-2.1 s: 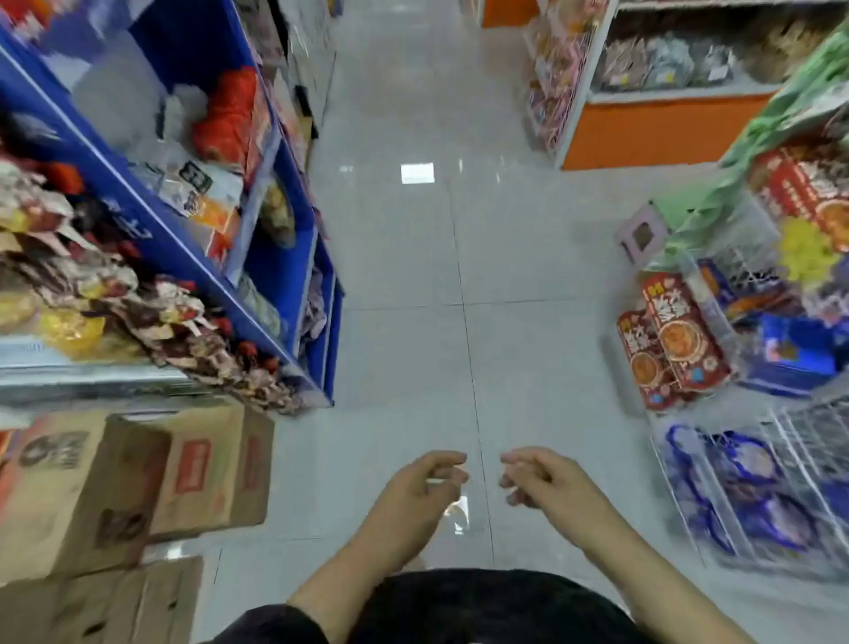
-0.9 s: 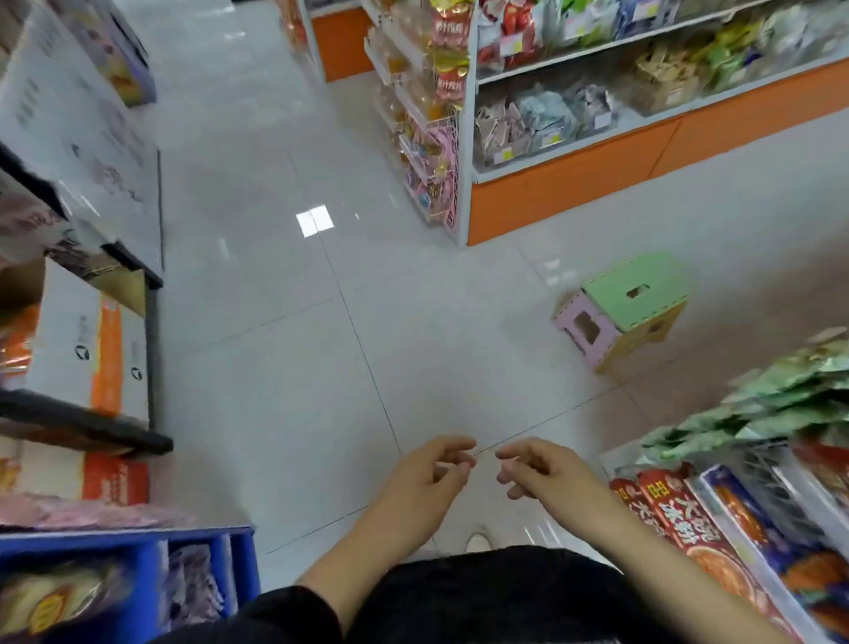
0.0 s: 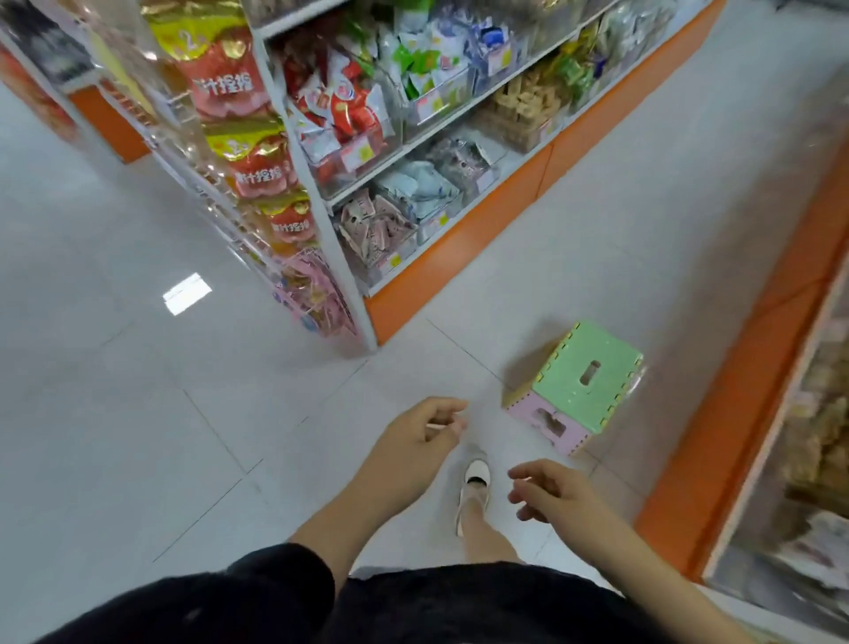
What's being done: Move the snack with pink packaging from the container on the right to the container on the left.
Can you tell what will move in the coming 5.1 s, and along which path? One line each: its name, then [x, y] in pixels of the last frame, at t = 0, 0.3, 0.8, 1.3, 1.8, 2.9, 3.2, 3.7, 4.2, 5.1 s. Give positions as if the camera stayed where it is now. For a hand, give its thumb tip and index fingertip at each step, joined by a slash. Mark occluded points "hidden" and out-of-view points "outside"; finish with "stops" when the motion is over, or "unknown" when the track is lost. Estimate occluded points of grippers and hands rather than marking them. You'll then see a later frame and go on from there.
pink and white snack packet: hidden hidden hidden hidden [479, 98] [465, 155] [493, 166] [468, 182] [448, 176] [459, 193]
pink and white snack packet: hidden hidden hidden hidden [482, 147] [482, 147] [482, 147] [482, 147] [480, 146] [448, 172]
left hand: [462, 419]/[472, 404] [492, 302]/[504, 286] [473, 163]/[481, 152] [524, 47]/[529, 41] [493, 129]/[497, 116] [459, 198]/[454, 191] [499, 169]/[482, 161] [474, 179]/[466, 171] [451, 172]/[444, 163] [453, 173]/[422, 163]
right hand: [514, 485]/[504, 482] [542, 319]/[536, 313] [524, 147]/[518, 146] [547, 92]/[542, 92] [509, 112]/[505, 115] [478, 152]/[475, 152] [509, 160]/[510, 159] [495, 156]/[492, 155] [481, 151]/[479, 143] [452, 164]/[451, 156]

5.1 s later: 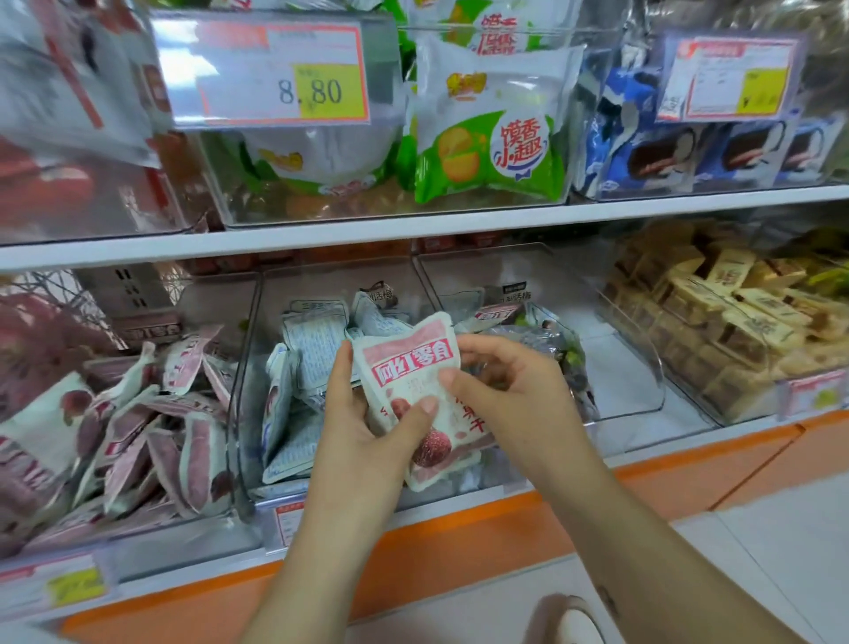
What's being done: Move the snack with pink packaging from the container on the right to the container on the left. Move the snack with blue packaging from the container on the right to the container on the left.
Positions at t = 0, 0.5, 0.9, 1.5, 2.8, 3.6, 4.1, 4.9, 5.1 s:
pink and white snack packet: [438, 467] [388, 446] [377, 477] outside outside stops
pink and white snack packet: [419, 390] [368, 376] [355, 399] outside [87, 449] stops
pink and white snack packet: [488, 317] [476, 319] [475, 302] [43, 396] hidden hidden hidden hidden hidden
transparent plum snack packet: hidden hidden hidden hidden hidden [222, 336] [157, 377] [521, 340] [525, 353]
left hand: [429, 399]/[352, 328] [368, 377]/[301, 318] [356, 405]/[287, 338] outside [225, 323]/[233, 304] [207, 314]/[208, 329] [113, 403]/[134, 402] [283, 448]/[244, 371] [287, 432]/[256, 362]
right hand: [439, 370]/[437, 345] [484, 318]/[481, 310] [498, 309]/[502, 317] [108, 402]/[73, 419] [225, 377]/[223, 343] [219, 380]/[216, 342] [190, 378]/[219, 320] [519, 362]/[517, 327] [526, 392]/[511, 373]

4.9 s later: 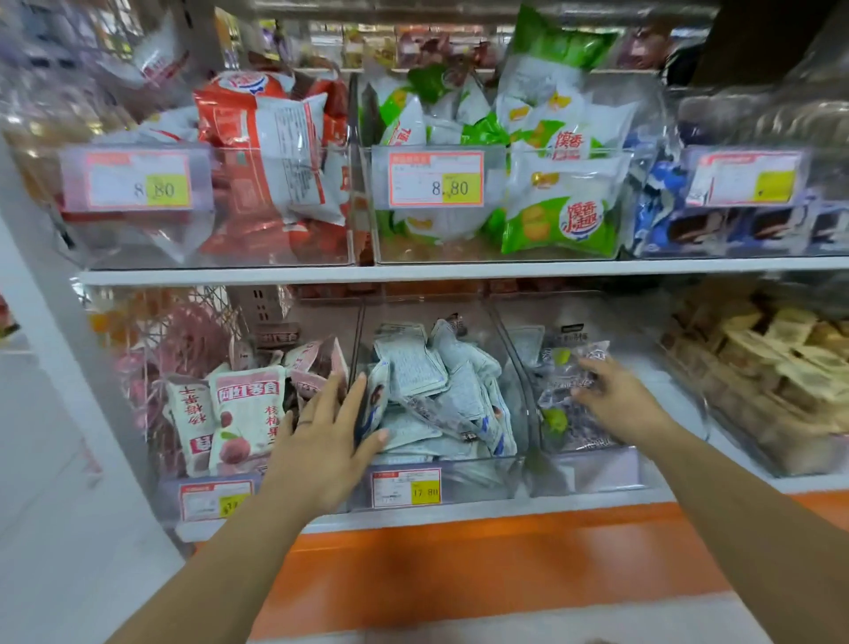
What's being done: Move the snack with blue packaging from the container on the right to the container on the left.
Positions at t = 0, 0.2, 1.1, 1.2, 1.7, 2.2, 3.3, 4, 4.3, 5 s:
blue and white snack packet: hidden hidden [662, 338] [676, 370] [689, 372] [677, 368] [468, 382] [490, 347] [490, 347] hidden
blue and white snack packet: [525, 345] [525, 345] [525, 345] [525, 345] [528, 346] [567, 323] [402, 349] stops
transparent plum snack packet: [439, 416] [439, 416] [439, 416] [439, 416] [439, 416] [439, 416] [439, 416] [488, 393] [552, 351] [591, 350]
left hand: [385, 425]/[360, 366] [388, 414]/[367, 361] [520, 383]/[523, 347] [523, 372]/[537, 345] [526, 331]/[525, 310] [549, 302]/[543, 300] [407, 376]/[410, 366] [476, 368]/[483, 370] [470, 323]/[477, 317] [451, 322]/[450, 323]
right hand: [573, 386]/[573, 358] [578, 411]/[566, 396] [687, 355]/[676, 335] [719, 370]/[715, 348] [717, 367]/[750, 344] [704, 361]/[735, 339] [472, 380]/[460, 355] [474, 397]/[473, 364] [550, 344]/[552, 342] [599, 346]/[606, 337]

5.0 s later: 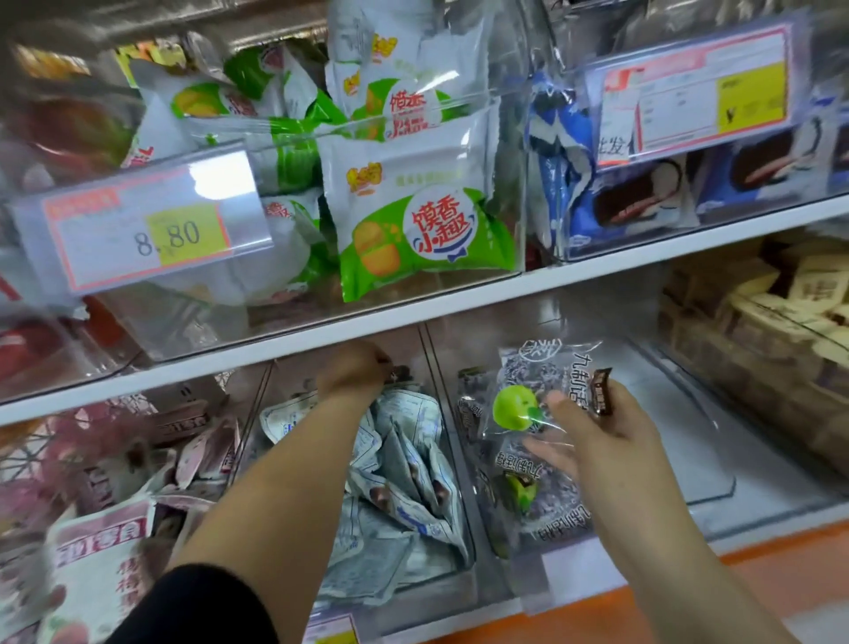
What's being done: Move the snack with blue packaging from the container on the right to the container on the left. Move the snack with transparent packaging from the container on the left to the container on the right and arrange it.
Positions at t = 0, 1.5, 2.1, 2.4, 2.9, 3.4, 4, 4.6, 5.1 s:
transparent plum snack packet: [544, 388] [558, 420] [494, 435] [494, 435] [494, 425] [492, 420] hidden hidden hidden
transparent plum snack packet: [394, 373] [524, 363] [524, 363] [524, 363] [524, 363] [524, 363] hidden hidden hidden
blue and white snack packet: hidden hidden [545, 495] [545, 495] [532, 499] [537, 468] [509, 462] [334, 451] [317, 455]
left hand: [388, 361]/[390, 361] [615, 507]/[581, 479] [507, 402]/[509, 374] [489, 392]/[499, 363] [484, 389]/[496, 360] [486, 384]/[501, 356] [394, 453]/[415, 425] [66, 629]/[125, 580] outside/[14, 620]
right hand: [548, 386]/[556, 371] [669, 429]/[659, 412] [591, 454]/[572, 443] [545, 462]/[518, 434] [537, 521]/[512, 484] [534, 444]/[531, 457] [521, 440]/[532, 478] [310, 529]/[319, 487] [82, 643]/[92, 617]

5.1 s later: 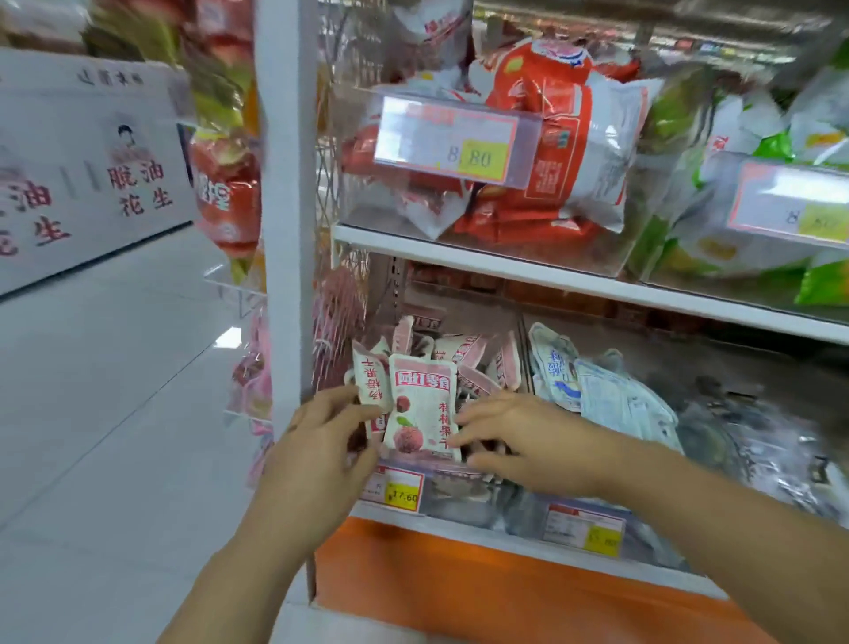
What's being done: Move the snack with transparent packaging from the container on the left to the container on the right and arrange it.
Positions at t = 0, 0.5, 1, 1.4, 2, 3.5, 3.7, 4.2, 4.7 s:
transparent plum snack packet: [423, 320] [423, 320] [423, 320] [423, 320] [423, 320] [404, 327] [403, 347] [402, 345] [391, 345]
left hand: [378, 444]/[383, 405] [415, 454]/[404, 403] [404, 427]/[393, 360] [380, 425]/[383, 378] [383, 415]/[390, 367] [383, 383]/[378, 338] [382, 383]/[383, 345] [391, 376]/[395, 356] [394, 381]/[392, 355]
right hand: [460, 443]/[438, 430] [465, 404]/[464, 388] [427, 434]/[413, 362] [424, 425]/[432, 366] [450, 361]/[455, 322] [387, 332]/[390, 313] [402, 347]/[410, 364] [400, 343]/[414, 359] [388, 347]/[379, 347]

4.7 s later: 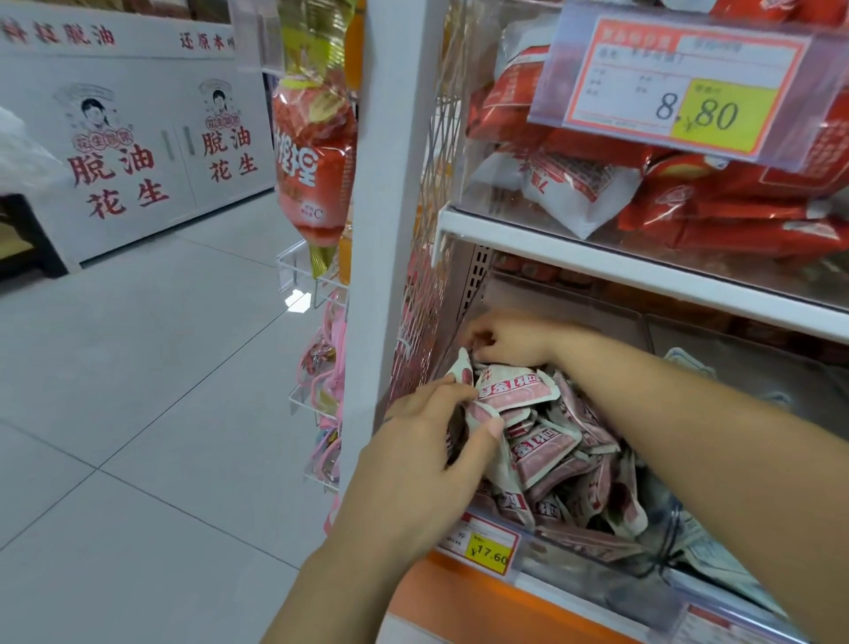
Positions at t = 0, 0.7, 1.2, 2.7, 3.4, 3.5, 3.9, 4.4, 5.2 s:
transparent plum snack packet: [474, 348] [528, 330] [594, 462] [453, 423] [469, 443] [464, 438] [466, 442] [473, 442] [482, 442]
left hand: [499, 421]/[490, 376] [510, 448]/[490, 391] [455, 443]/[472, 386] [454, 451]/[439, 407] [466, 472]/[457, 424] [459, 469]/[450, 415] [460, 467]/[451, 413] [469, 468]/[462, 420] [480, 463]/[472, 418]
right hand: [472, 352]/[461, 350] [573, 311]/[569, 305] [665, 428]/[678, 440] [599, 366]/[613, 333] [565, 620]/[541, 526] [563, 609]/[531, 479] [554, 550]/[537, 436] [530, 473]/[521, 459] [553, 582]/[501, 484]

